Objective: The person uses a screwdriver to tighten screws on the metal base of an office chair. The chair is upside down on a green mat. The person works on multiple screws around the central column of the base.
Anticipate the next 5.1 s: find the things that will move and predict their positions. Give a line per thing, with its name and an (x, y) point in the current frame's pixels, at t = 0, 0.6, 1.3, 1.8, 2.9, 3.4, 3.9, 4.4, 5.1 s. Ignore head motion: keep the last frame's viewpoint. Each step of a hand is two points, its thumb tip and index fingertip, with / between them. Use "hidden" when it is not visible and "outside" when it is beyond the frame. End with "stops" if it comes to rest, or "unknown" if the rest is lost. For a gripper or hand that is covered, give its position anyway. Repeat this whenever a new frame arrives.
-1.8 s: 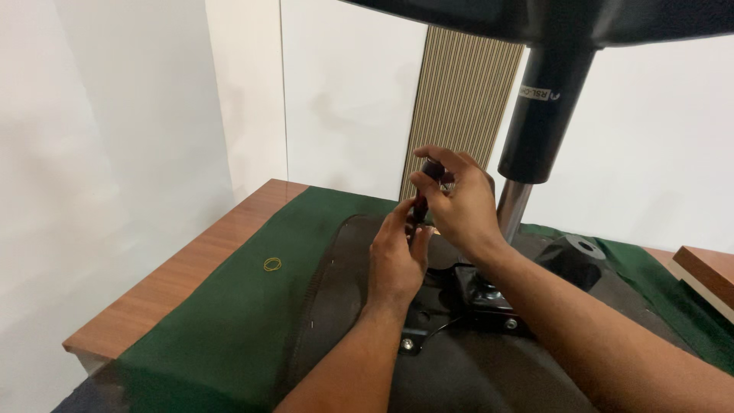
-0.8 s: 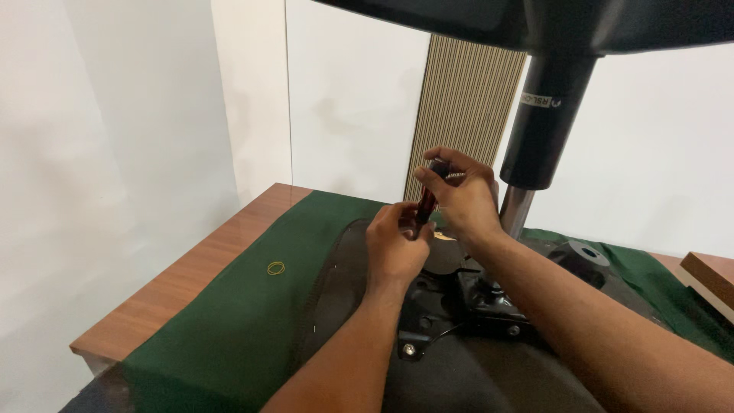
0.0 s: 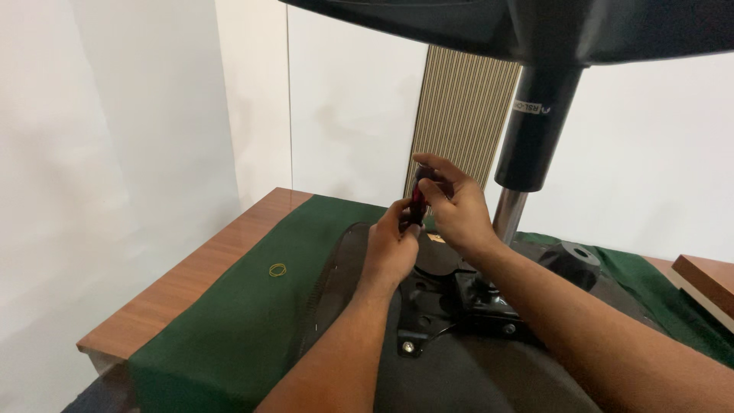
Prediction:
red and black handled screwdriver: (417, 209) (415, 210) (419, 215) (416, 215) (414, 209) (443, 219) (426, 206) stops
left hand: (413, 226)/(415, 203) (415, 225)/(401, 209) (423, 236)/(417, 213) (415, 232)/(418, 212) (413, 223)/(407, 206) (431, 232)/(429, 215) (418, 223)/(415, 208) (433, 221)/(424, 210) (426, 222)/(426, 202)
right hand: (423, 183)/(413, 161) (420, 190)/(418, 162) (411, 185)/(426, 168) (421, 193)/(416, 169) (440, 195)/(439, 200) (547, 132)/(543, 148) (449, 187)/(426, 164) (434, 186)/(430, 160) (446, 188)/(433, 161)

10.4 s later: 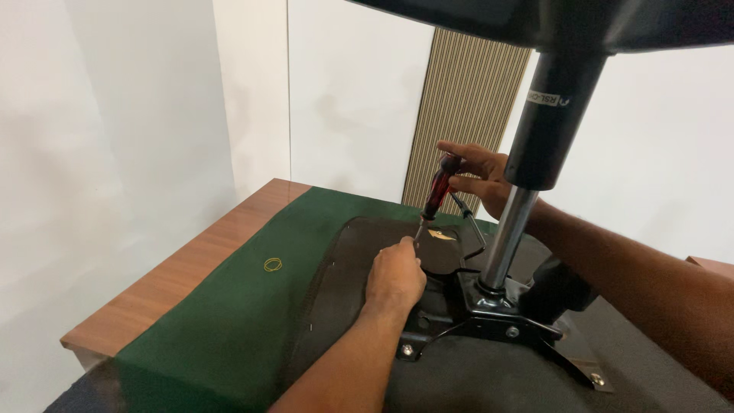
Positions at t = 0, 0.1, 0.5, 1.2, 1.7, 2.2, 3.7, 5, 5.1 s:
left hand: (416, 260)/(413, 250) (414, 263)/(412, 254) (410, 273)/(413, 253) stops
right hand: (451, 181)/(440, 145) (450, 183)/(441, 148) (454, 181)/(442, 145) (458, 177)/(448, 147) (459, 171)/(447, 149) (458, 172)/(451, 156) (454, 179)/(442, 149) (451, 169)/(449, 168) (452, 162)/(445, 160)

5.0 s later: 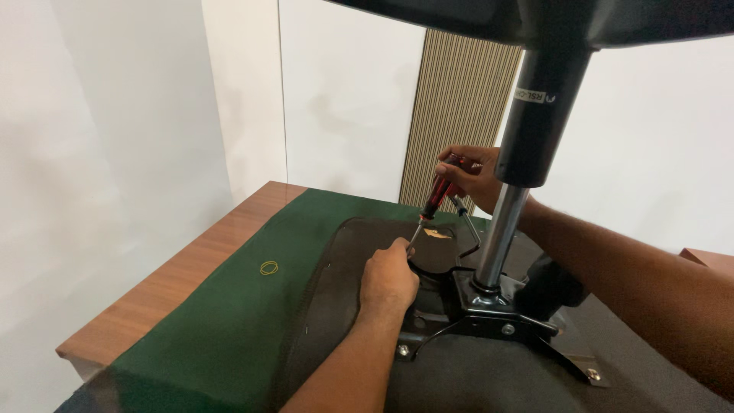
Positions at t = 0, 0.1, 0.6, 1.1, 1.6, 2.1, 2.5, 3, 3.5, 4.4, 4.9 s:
right hand: (442, 168)/(441, 167) (443, 161)/(437, 160) (447, 165)/(434, 158) (444, 161)/(433, 154) (443, 177)/(439, 155) (441, 166)/(433, 150) (448, 174)/(438, 154) (448, 166)/(441, 150) (445, 179)/(433, 155) (445, 180)/(439, 158) (444, 170)/(436, 149)

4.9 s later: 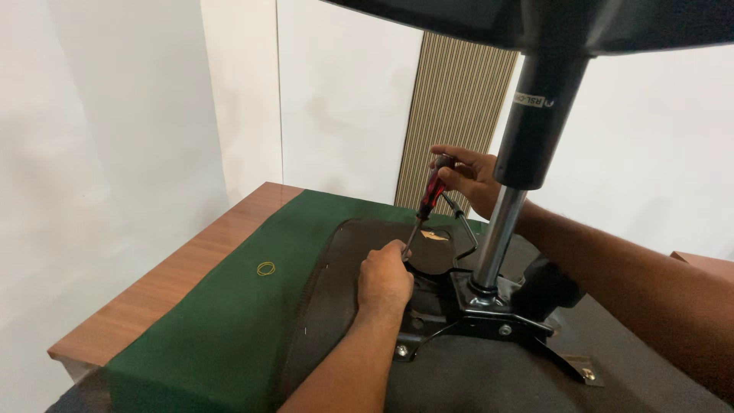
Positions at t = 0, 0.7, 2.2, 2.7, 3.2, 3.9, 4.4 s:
right hand: (443, 173)/(434, 152) (440, 182)/(438, 164) (446, 179)/(438, 162) (444, 179)/(439, 168) (443, 176)/(444, 177) (446, 179)/(438, 155) (439, 178)/(434, 160)

